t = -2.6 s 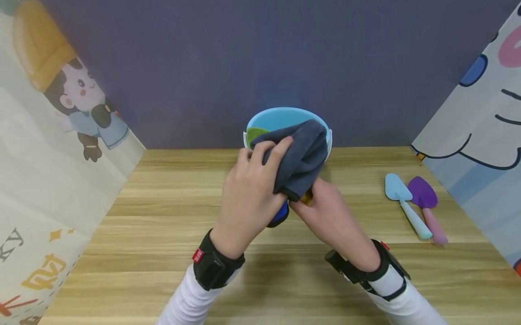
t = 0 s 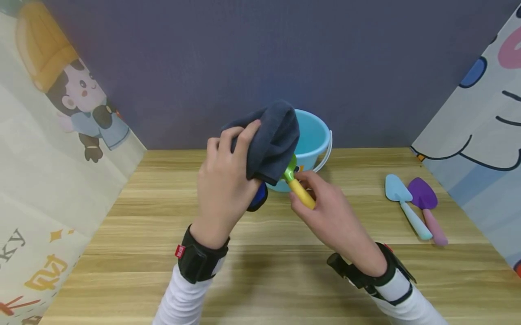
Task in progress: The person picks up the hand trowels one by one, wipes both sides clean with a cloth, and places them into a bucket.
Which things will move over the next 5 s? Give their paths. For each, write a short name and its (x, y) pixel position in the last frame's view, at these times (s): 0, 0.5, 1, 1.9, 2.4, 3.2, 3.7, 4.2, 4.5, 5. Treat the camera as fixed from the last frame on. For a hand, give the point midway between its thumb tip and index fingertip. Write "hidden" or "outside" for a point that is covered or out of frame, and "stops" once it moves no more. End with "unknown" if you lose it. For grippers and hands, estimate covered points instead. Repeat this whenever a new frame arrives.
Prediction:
dark gray cloth: (263, 144) (252, 140) (240, 136) (241, 136) (276, 154) (277, 156) (270, 152) (257, 147) (249, 143) (238, 139)
green trowel with yellow handle: (288, 175) (288, 177) (288, 177) (293, 173) (292, 174) (291, 179) (287, 182) (285, 184) stops
left hand: (261, 144) (249, 138) (234, 135) (235, 137) (274, 154) (278, 155) (268, 150) (252, 145) (245, 142) (234, 138)

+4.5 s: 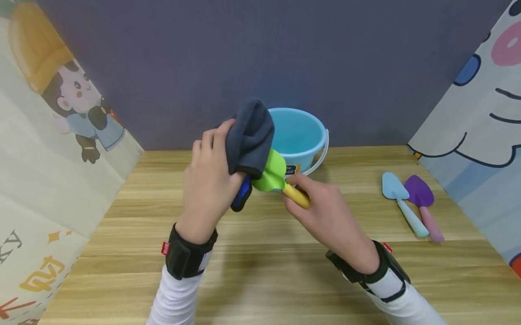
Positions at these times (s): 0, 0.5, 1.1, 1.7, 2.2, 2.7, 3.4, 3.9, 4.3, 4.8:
dark gray cloth: (245, 142) (234, 138) (230, 137) (228, 135) (222, 133) (223, 133) (261, 148) (276, 155) (272, 154) (265, 151)
left hand: (241, 142) (231, 137) (226, 133) (224, 132) (219, 129) (218, 130) (257, 146) (274, 153) (268, 151) (261, 148)

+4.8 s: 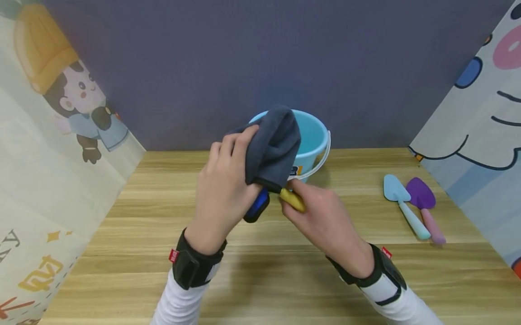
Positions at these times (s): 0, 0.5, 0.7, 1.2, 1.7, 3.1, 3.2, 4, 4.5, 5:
dark gray cloth: (266, 152) (251, 145) (247, 143) (236, 139) (229, 136) (221, 137) (221, 137) (212, 132) (221, 134) (268, 150)
green trowel with yellow handle: (275, 189) (275, 190) (276, 191) (276, 192) (277, 193) (281, 190) (281, 189) (291, 176) (301, 164) (299, 165)
left hand: (262, 148) (244, 144) (241, 143) (231, 139) (225, 135) (218, 134) (217, 134) (208, 129) (219, 131) (265, 149)
right hand: (288, 201) (285, 200) (285, 201) (285, 203) (285, 204) (289, 199) (290, 197) (296, 187) (302, 179) (299, 183)

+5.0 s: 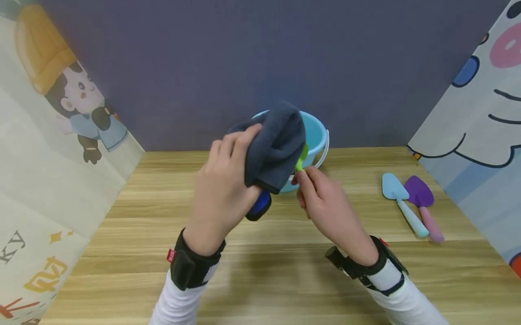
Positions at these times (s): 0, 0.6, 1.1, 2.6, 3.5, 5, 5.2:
dark gray cloth: (267, 149) (286, 165) (282, 163) (243, 140) (231, 135) (233, 140) (233, 141)
green trowel with yellow handle: (298, 164) (292, 165) (287, 166) (286, 179) (285, 152) hidden hidden
left hand: (264, 148) (278, 162) (273, 158) (238, 138) (224, 135) (228, 140) (227, 140)
right hand: (298, 182) (297, 192) (292, 191) (288, 193) (295, 157) (290, 149) (290, 148)

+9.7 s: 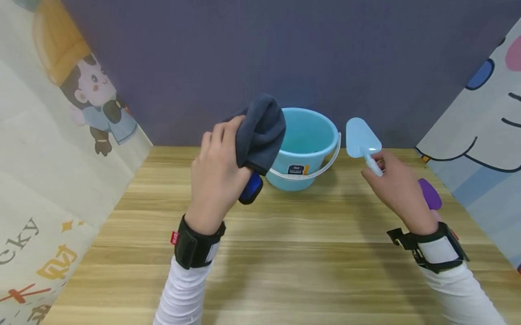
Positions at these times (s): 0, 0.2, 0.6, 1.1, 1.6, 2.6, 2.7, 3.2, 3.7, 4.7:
dark gray cloth: (254, 136) (256, 137) (261, 139) (267, 142) (286, 153) (284, 152) (284, 152) (279, 150) (277, 149) (262, 142)
light blue trowel: (369, 158) (353, 155) (321, 156) (291, 164) (288, 159) (283, 164) (283, 164) (281, 168) (281, 168) (280, 174)
left hand: (249, 135) (251, 135) (257, 136) (267, 138) (286, 149) (282, 146) (282, 146) (275, 144) (272, 143) (255, 138)
right hand: (373, 164) (359, 162) (328, 164) (294, 168) (297, 167) (291, 171) (291, 171) (289, 177) (290, 180) (286, 184)

